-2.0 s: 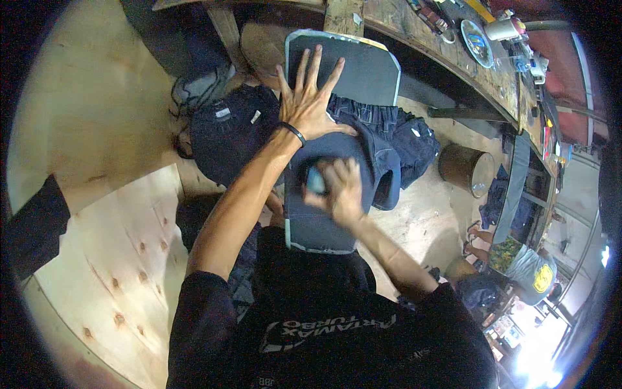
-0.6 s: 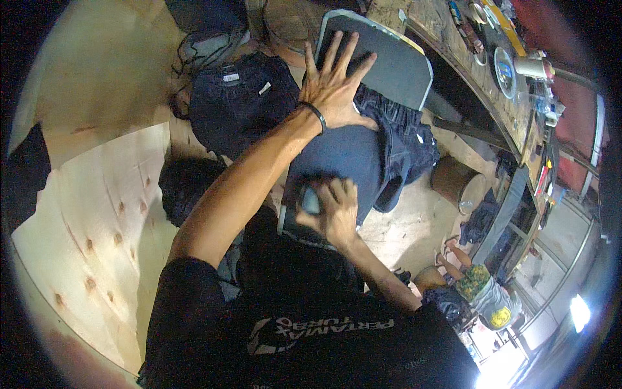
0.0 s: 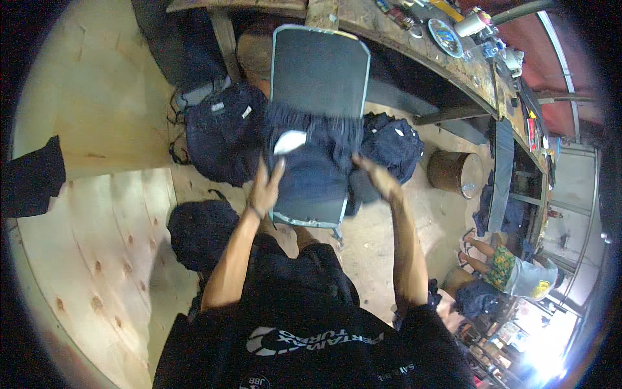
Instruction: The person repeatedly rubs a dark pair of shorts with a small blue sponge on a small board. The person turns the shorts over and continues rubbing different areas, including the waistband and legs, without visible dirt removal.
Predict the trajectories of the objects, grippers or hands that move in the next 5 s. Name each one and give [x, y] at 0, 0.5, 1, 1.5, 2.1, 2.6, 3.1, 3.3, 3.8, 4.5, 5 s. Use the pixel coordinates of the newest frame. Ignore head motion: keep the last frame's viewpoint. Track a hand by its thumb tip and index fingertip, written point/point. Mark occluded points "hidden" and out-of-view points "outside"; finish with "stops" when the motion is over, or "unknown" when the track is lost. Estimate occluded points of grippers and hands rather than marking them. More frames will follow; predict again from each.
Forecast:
small blue sponge: [363, 185] [361, 245] [359, 278] [354, 275] [344, 268] [343, 217] [360, 216] [372, 176] [358, 222] [364, 169] [355, 197]
dark denim shorts: [311, 160] [405, 211] [389, 150] stops
dark denim shorts: [225, 134] [225, 134] [231, 130] [226, 149] [305, 247] [302, 236] [300, 159] [303, 140] [300, 150] [305, 135] [302, 128]
left hand: [281, 164]/[269, 147] [401, 202]/[395, 156] [228, 125]/[218, 117] [242, 177]/[240, 162] [290, 257]/[288, 240] [285, 233]/[271, 222] [331, 177]/[338, 137] [336, 146]/[341, 104] [262, 168]/[274, 172] [293, 125]/[273, 137] [341, 142]/[346, 106]
right hand: [353, 158]/[348, 166] [431, 228]/[428, 227] [356, 259]/[374, 256] [330, 262]/[338, 251] [314, 262]/[309, 235] [326, 231]/[325, 209] [334, 177]/[355, 185] [341, 163]/[357, 173] [335, 197]/[340, 199] [352, 140]/[350, 145] [335, 170]/[346, 170]

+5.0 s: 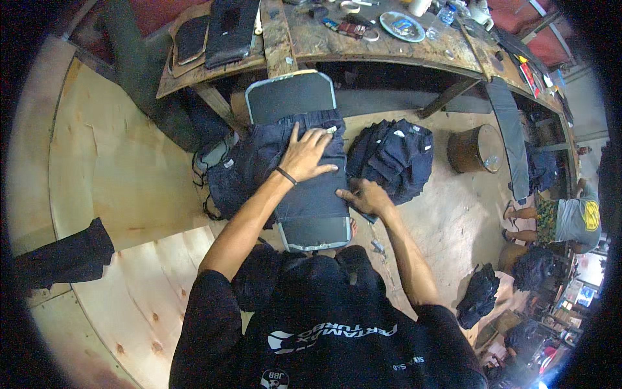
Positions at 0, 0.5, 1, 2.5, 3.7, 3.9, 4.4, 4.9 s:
small blue sponge: [364, 212] [359, 210] [356, 203] [311, 208] [297, 210] [308, 164] [307, 189] [324, 145]
dark denim shorts: [296, 167] [302, 171] [304, 174] [304, 174] [296, 169] [298, 175] [295, 171] [306, 184]
left hand: [333, 169]/[327, 135] [311, 156]/[290, 134] [315, 146]/[316, 112] [317, 147]/[312, 149] [312, 140]/[297, 99] [311, 139]/[295, 99] [310, 140]/[296, 101] [304, 202]/[278, 193]
right hand: [336, 194]/[351, 190] [336, 191]/[351, 183] [334, 189]/[357, 181] [302, 218]/[306, 192] [293, 216]/[291, 190] [310, 213]/[307, 190] [302, 214]/[303, 192] [308, 160]/[325, 132]

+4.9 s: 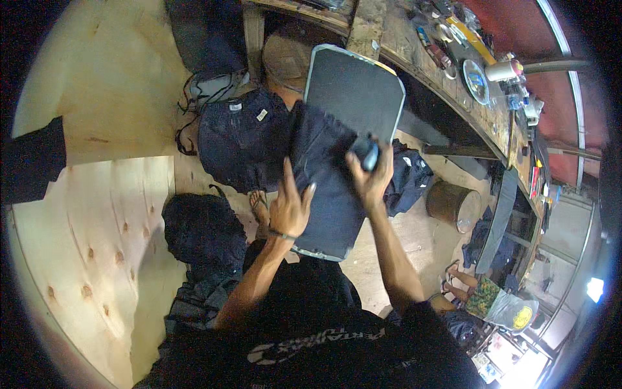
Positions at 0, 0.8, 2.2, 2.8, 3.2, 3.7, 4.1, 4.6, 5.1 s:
small blue sponge: [367, 154] [383, 90] [372, 145] [330, 230] [322, 190] [358, 179] [362, 174] [361, 161] [284, 220]
dark denim shorts: [326, 180] [335, 159] [350, 155] [352, 160] [349, 161] [349, 152] [333, 165] [330, 164] [287, 195]
left hand: [312, 196]/[285, 172] [336, 130]/[289, 82] [371, 130]/[364, 72] [374, 130]/[366, 76] [375, 129]/[366, 77] [382, 115]/[368, 69] [294, 176]/[280, 166] [298, 155]/[283, 147] [234, 161]/[227, 150]
right hand: [343, 160]/[375, 141] [360, 96]/[389, 85] [359, 151]/[377, 136] [322, 226]/[336, 209] [312, 209]/[329, 191] [342, 173]/[354, 172] [346, 173]/[374, 159] [345, 164]/[371, 152] [272, 235]/[299, 214]

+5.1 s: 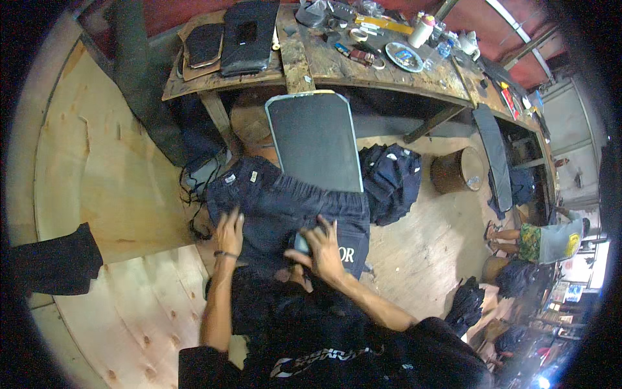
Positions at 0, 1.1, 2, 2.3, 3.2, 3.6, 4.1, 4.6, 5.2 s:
small blue sponge: [302, 244] [310, 201] [327, 238] [334, 209] [349, 142] [252, 226] [321, 156] [334, 132] [335, 188]
dark denim shorts: [296, 224] [312, 188] [306, 195] [299, 187] [297, 181] [326, 220] [324, 201] [313, 186] [321, 183]
left hand: [245, 215]/[237, 210] [345, 164]/[346, 117] [349, 162]/[350, 122] [352, 172]/[333, 120] [324, 167]/[298, 146] [292, 267]/[284, 261] [284, 163]/[276, 173] [321, 167]/[299, 176] [321, 165]/[298, 151]
right hand: [298, 260]/[313, 235] [307, 207]/[316, 184] [323, 246]/[324, 221] [333, 232]/[335, 205] [339, 160]/[351, 143] [256, 244]/[255, 217] [315, 168]/[327, 145] [326, 138]/[339, 121] [323, 193]/[334, 169]

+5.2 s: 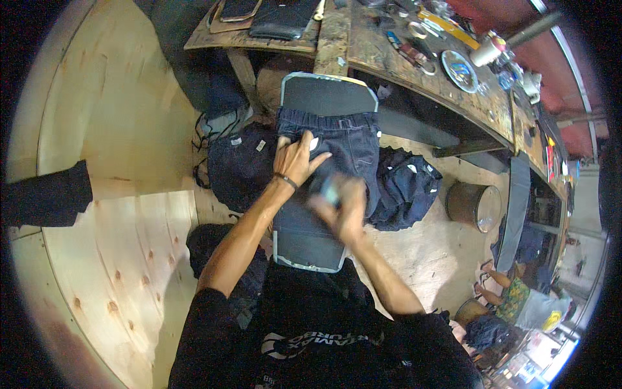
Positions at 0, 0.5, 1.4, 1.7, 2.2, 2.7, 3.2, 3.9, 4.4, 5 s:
small blue sponge: [330, 193] [307, 226] [354, 195] [370, 214] [369, 258] [368, 286] [329, 292] [367, 282] [368, 251] [381, 189]
dark denim shorts: [326, 175] [327, 174] [328, 174] [320, 191] [391, 274] [404, 187] stops
dark denim shorts: [241, 167] [241, 167] [241, 167] [241, 167] [241, 167] [249, 170] [249, 206] [304, 263] [315, 241] [319, 182]
left hand: [326, 160]/[308, 137] [336, 152]/[309, 91] [331, 140]/[298, 93] [292, 192]/[274, 176] [369, 279]/[370, 243] [249, 167]/[242, 160] [278, 241]/[279, 237] [294, 243]/[273, 241] [308, 216]/[297, 196] [335, 149]/[327, 120]
right hand: [316, 194]/[335, 173] [302, 224]/[305, 199] [347, 195]/[351, 183] [365, 189]/[359, 187] [425, 282]/[420, 280] [366, 266]/[384, 264] [324, 296]/[337, 283] [345, 268]/[346, 263] [351, 224]/[366, 200] [362, 169]/[373, 174]

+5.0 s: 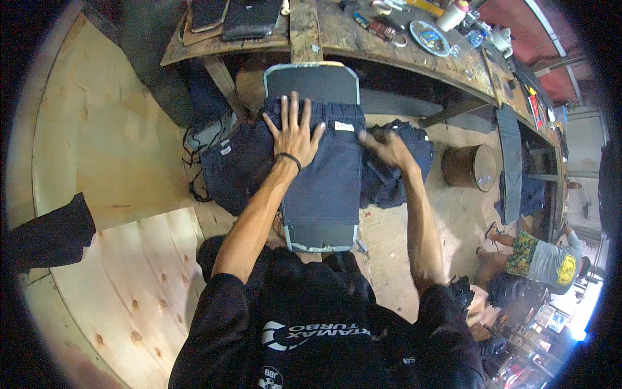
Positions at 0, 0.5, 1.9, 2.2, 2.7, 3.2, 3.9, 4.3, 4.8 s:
small blue sponge: [377, 161] [365, 210] [316, 204] [327, 197] [250, 170] [336, 94] [326, 201] [350, 206] [330, 219]
dark denim shorts: [316, 167] [315, 172] [321, 168] [320, 166] [325, 189] [318, 157] [329, 152] [332, 155] [326, 157]
left hand: [326, 131]/[313, 104] [325, 163]/[315, 148] [331, 157]/[328, 100] [323, 155]/[291, 118] [260, 213]/[253, 204] [327, 141]/[274, 108] [341, 136]/[320, 85] [344, 132]/[317, 85] [346, 129]/[321, 85]
right hand: [355, 145]/[367, 149] [338, 197]/[362, 192] [306, 216]/[313, 192] [314, 208]/[326, 185] [252, 196]/[265, 165] [324, 102]/[341, 86] [320, 204]/[321, 178] [340, 200]/[347, 178] [322, 221]/[326, 200]

